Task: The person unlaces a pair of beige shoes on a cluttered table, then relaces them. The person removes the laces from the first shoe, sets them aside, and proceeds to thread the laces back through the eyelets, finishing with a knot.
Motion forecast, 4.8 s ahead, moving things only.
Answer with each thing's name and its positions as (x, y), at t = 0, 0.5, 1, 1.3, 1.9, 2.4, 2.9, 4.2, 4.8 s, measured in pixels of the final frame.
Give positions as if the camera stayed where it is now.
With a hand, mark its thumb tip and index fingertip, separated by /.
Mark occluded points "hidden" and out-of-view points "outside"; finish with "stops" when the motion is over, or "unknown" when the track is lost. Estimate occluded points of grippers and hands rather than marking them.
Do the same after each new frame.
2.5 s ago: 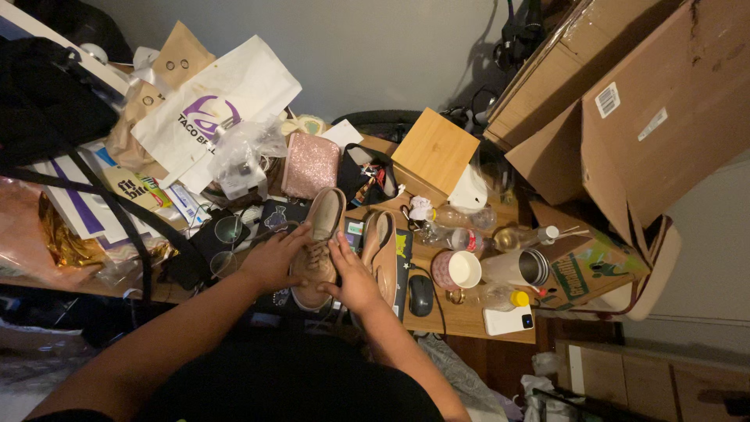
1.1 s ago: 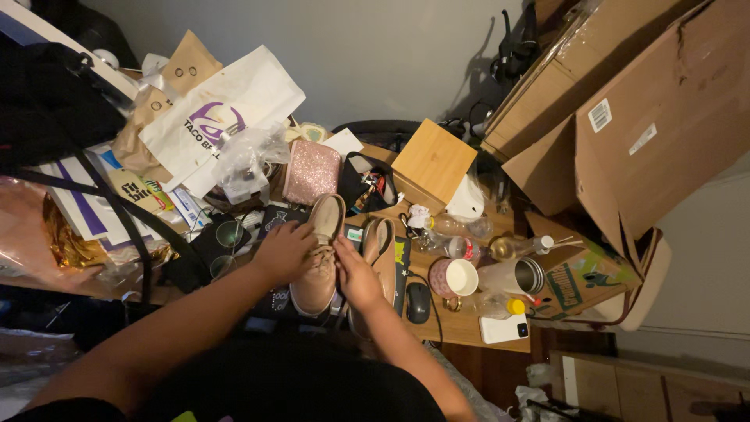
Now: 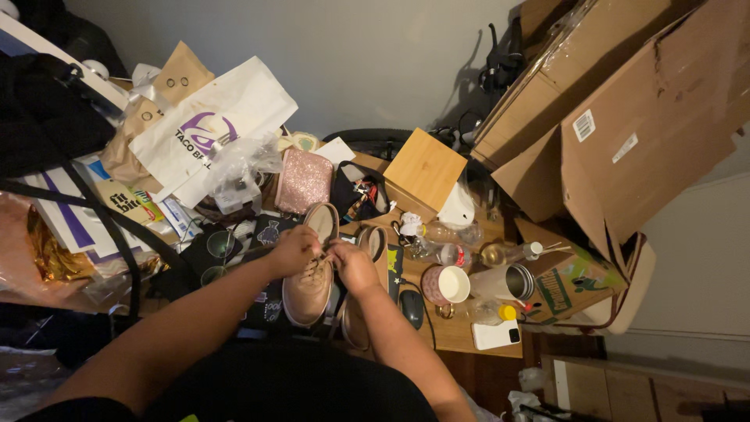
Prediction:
left hand: (315, 251)/(317, 249) (299, 236)/(303, 240) (322, 258)/(320, 258) (320, 244)/(321, 248) (260, 205)/(273, 209) (305, 269)/(321, 239) (306, 263)/(310, 245) (310, 265)/(306, 248) (310, 265)/(302, 248)
right hand: (331, 257)/(330, 254) (334, 256)/(329, 253) (332, 260)/(329, 254) (334, 258)/(331, 253) (335, 258)/(331, 252) (332, 262)/(327, 244) (311, 259)/(312, 238) (314, 249)/(315, 237) (328, 251)/(324, 256)

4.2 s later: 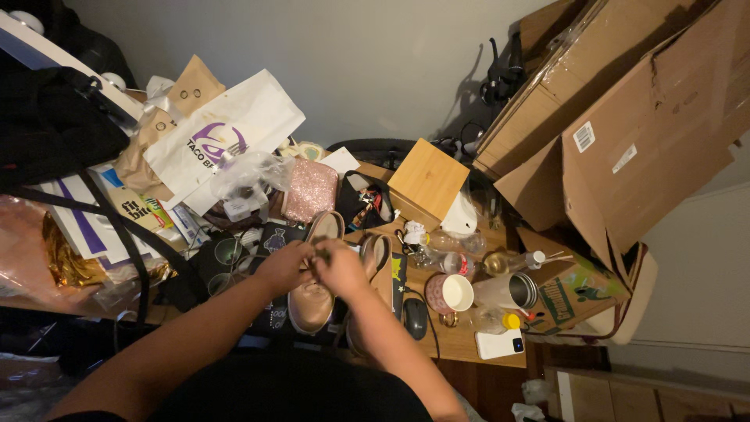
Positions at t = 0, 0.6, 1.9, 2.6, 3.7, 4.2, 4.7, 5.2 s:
left hand: (315, 275)/(312, 259) (315, 276)/(308, 258) (319, 271)/(317, 271) (313, 265)/(316, 251) (320, 249)/(323, 254) (319, 265)/(315, 245) (325, 270)/(323, 273) (267, 234)/(273, 236)
right hand: (320, 259)/(320, 247) (333, 262)/(329, 266) (330, 253)/(345, 258) (340, 261)/(342, 270) stops

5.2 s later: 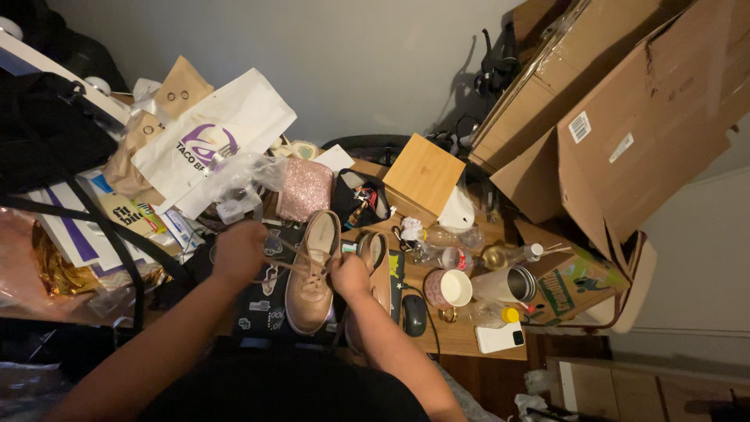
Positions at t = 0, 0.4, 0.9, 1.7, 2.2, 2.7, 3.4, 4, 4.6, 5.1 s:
beige shoelace: (298, 271) (291, 273) (307, 278) (312, 273) (314, 273) (328, 272) (350, 283) (316, 280) (312, 280) (311, 275)
left hand: (260, 233)/(266, 234) (265, 238)/(266, 230) (300, 270)/(311, 262) (291, 265)/(301, 262) (293, 266)/(302, 262) (295, 266)/(300, 265) (307, 279)/(310, 269) (311, 277)/(310, 273) (310, 275)/(305, 272) (312, 255)/(312, 259)
right hand: (336, 258)/(340, 264) (332, 257)/(339, 260) (314, 272)/(314, 247) (328, 265)/(330, 268) (327, 249)/(336, 270) (364, 258)/(368, 275) (404, 277)/(407, 266) (324, 258)/(336, 262) (334, 261)/(339, 268) (334, 261)/(339, 268)

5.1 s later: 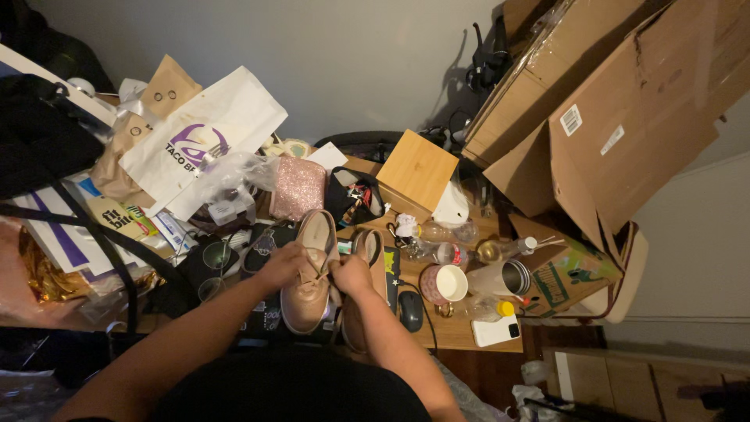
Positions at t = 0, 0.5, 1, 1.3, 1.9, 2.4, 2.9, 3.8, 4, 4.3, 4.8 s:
beige shoelace: (308, 277) (310, 277) (305, 273) (296, 269) (281, 266) (263, 272) (267, 280) (301, 281) stops
left hand: (309, 257)/(309, 260) (311, 265)/(304, 267) (300, 257)/(282, 268) (272, 234)/(269, 255) (250, 230)/(244, 254) (205, 229)/(204, 242) (244, 251)/(225, 226) (289, 290)/(298, 268) stops
right hand: (332, 261)/(337, 268) (332, 262)/(337, 268) (333, 263)/(337, 269) (331, 264)/(336, 268) (332, 264)/(337, 265) (331, 261)/(337, 264) (322, 264)/(328, 252) (310, 279)/(310, 274) (310, 282)/(312, 275) (309, 281)/(308, 278) (311, 278)/(319, 275)

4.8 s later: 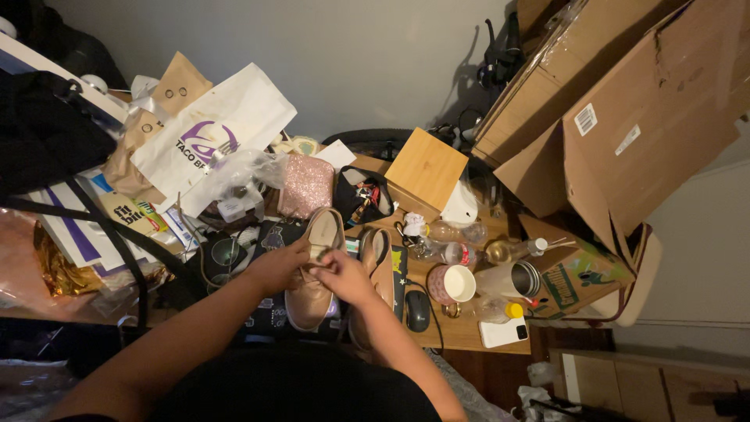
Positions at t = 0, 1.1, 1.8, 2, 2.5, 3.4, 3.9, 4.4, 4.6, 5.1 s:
beige shoelace: (308, 274) (307, 274) (310, 274) (307, 274) (311, 279) (326, 292) (335, 292) (313, 280) (308, 279) (314, 287)
left hand: (295, 290)/(307, 264) (293, 291)/(311, 261) (295, 289)/(307, 265) (296, 286)/(307, 264) (300, 292)/(304, 268) (290, 286)/(294, 267) (306, 276)/(311, 259) (309, 277)/(311, 275) (305, 274)/(307, 262) (316, 279)/(310, 273)
right hand: (316, 274)/(325, 271) (323, 280)/(323, 283) (322, 275)/(322, 271) (314, 274)/(312, 270) (323, 277)/(322, 278) (366, 295)/(361, 301) (333, 257)/(345, 266) (326, 259)/(337, 267) stops

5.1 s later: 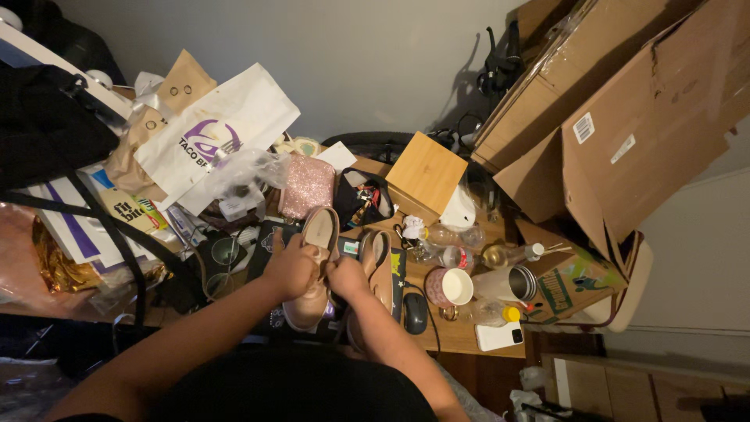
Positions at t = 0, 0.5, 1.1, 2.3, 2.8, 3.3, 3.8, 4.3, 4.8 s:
beige shoelace: (313, 287) (312, 289) (304, 271) (298, 265) (300, 280) (312, 283) (309, 278) (265, 283) (224, 285)
left hand: (315, 279)/(310, 273) (319, 276)/(315, 276) (298, 253)/(301, 261) (292, 234)/(296, 234) (297, 258)/(302, 252) (313, 275)/(312, 278) (315, 257)/(313, 260) (267, 249)/(266, 260) (290, 302)/(313, 252)
right hand: (329, 262)/(334, 269) (329, 262)/(335, 270) (333, 262)/(337, 267) (331, 261)/(336, 267) (330, 262)/(334, 268) (330, 261)/(335, 267) (331, 261)/(335, 267) (325, 261)/(334, 267) (309, 273)/(310, 267)

